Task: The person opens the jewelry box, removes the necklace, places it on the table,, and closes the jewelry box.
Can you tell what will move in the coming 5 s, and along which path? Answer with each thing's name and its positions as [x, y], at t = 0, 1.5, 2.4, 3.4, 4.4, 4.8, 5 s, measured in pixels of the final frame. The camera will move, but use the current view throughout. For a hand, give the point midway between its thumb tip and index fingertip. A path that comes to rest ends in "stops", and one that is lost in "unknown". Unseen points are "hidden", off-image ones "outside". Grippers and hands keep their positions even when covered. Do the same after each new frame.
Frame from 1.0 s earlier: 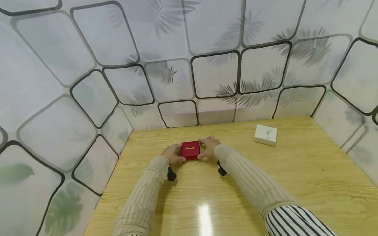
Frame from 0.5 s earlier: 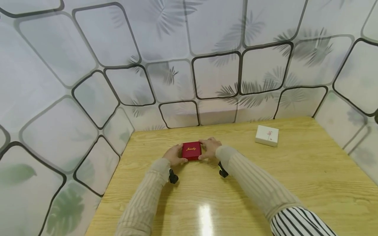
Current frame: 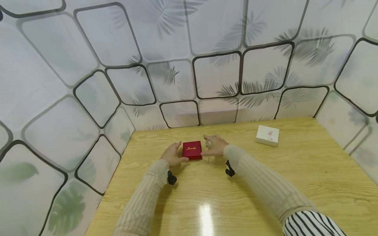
white jewelry box lid with pink flower: [268, 134] [268, 134] [267, 134] [265, 141] [260, 148] [254, 156] [251, 157]
white jewelry box base: [267, 141] [267, 141] [266, 140] [264, 147] [259, 156] [253, 164] [251, 166]
left hand: [185, 149] [202, 156] [204, 157] [210, 159] [243, 154] [243, 157] [243, 158]
right hand: [202, 144] [267, 129] [269, 136] [268, 142] [263, 150] [257, 156] [255, 158]

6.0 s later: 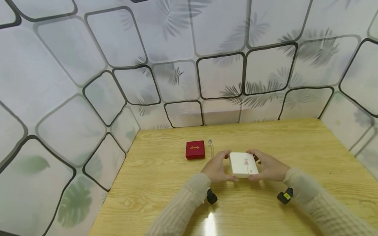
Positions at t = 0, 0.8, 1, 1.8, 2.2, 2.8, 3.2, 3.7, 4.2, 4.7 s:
white jewelry box lid with pink flower: [243, 164] [232, 167] [229, 167] [227, 170] stops
white jewelry box base: [243, 172] [232, 175] [229, 175] [227, 179] stops
left hand: [235, 164] [222, 167] [219, 166] [219, 172] stops
right hand: [246, 164] [235, 167] [233, 166] stops

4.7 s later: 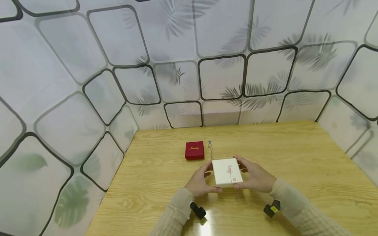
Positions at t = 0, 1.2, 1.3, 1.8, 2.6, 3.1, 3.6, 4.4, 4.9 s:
white jewelry box lid with pink flower: [227, 171] [225, 171] [225, 170] [227, 165] [251, 152] [269, 152] [279, 158] stops
black square foam insert: hidden hidden hidden [223, 181] [224, 171] stops
right hand: [232, 170] [231, 169] [231, 168] [234, 164] [258, 153] [276, 154] [287, 159] stops

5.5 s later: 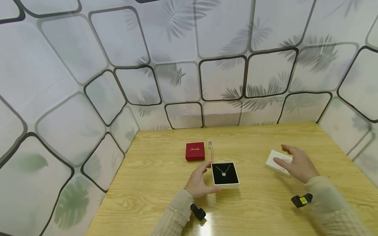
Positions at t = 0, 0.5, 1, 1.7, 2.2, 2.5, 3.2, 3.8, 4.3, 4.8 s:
right hand: [277, 152] [258, 155] [245, 158] [225, 171] [224, 175] [224, 176] [224, 177] [223, 178] [224, 175] [225, 172]

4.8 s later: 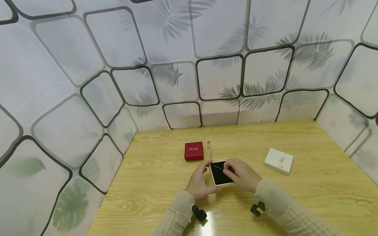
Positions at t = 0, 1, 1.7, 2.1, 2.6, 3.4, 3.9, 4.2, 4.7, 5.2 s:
white jewelry box base: [223, 175] [225, 176] [225, 177] [225, 178] [225, 181] [226, 186] stops
left hand: [217, 173] [218, 173] [218, 173] [217, 173] [217, 175] [218, 180] [218, 183] [219, 179] [216, 168] [217, 166]
right hand: [224, 171] [227, 170] [230, 163] [229, 164] [230, 164] [232, 161] stops

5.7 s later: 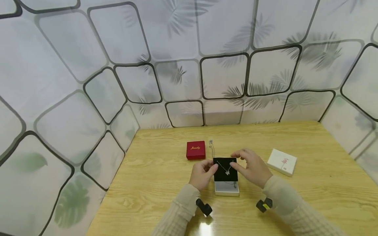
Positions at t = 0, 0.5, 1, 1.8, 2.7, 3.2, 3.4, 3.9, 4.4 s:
silver butterfly necklace: [227, 172] [227, 170] [226, 170] [228, 169] [229, 167] [233, 159] [233, 157] stops
right hand: [230, 161] [227, 169] [227, 171] [228, 171] [231, 168] [232, 158] [233, 156] [234, 155] [236, 153]

